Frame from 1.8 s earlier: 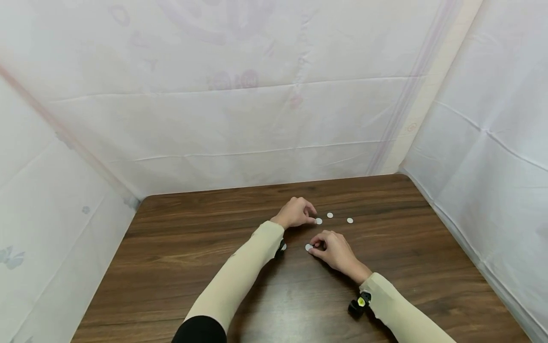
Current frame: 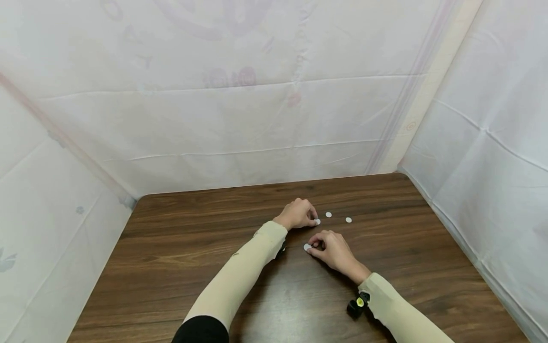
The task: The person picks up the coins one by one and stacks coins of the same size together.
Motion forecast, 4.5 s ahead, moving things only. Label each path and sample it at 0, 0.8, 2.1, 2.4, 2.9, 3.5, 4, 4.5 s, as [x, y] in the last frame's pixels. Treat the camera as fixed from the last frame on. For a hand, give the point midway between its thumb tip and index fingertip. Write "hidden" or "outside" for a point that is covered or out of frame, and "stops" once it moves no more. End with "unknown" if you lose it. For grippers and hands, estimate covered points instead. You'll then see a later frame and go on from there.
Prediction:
medium silver coin: [317, 222] [316, 221] [304, 219] [304, 226] [302, 233] [303, 240] stops
left hand: [311, 222] [309, 222] [297, 220] [296, 227] [294, 234] [296, 241] [299, 243] [300, 243]

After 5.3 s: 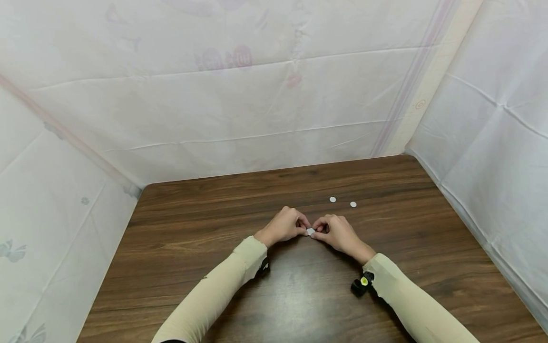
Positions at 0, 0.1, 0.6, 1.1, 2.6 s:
right hand: [305, 234] [305, 234] [305, 234] [305, 234] [314, 223]

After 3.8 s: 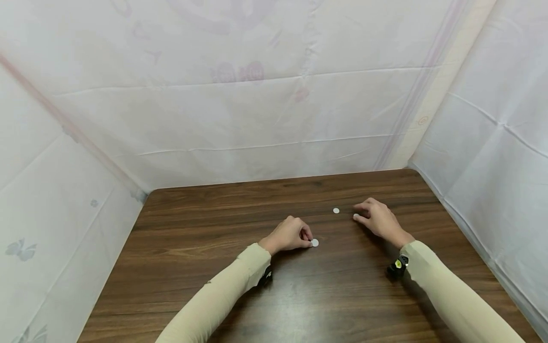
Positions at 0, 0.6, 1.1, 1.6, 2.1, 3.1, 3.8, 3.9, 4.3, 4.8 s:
small silver coin: [356, 216] [356, 217] [356, 217] [355, 218] [351, 222] [342, 231] [341, 236] stops
right hand: [348, 213] [350, 216] [350, 216] [349, 218] [345, 223] [336, 233] [334, 238] stops

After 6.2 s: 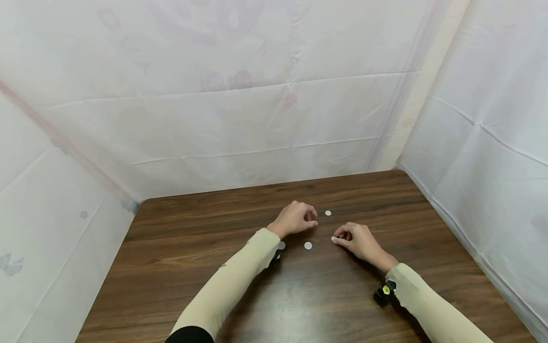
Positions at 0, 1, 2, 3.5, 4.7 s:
small silver coin: [328, 212] [328, 212] [328, 214] [322, 216] [327, 233]
left hand: [311, 222] [319, 214] [323, 213] [318, 217] [322, 234]

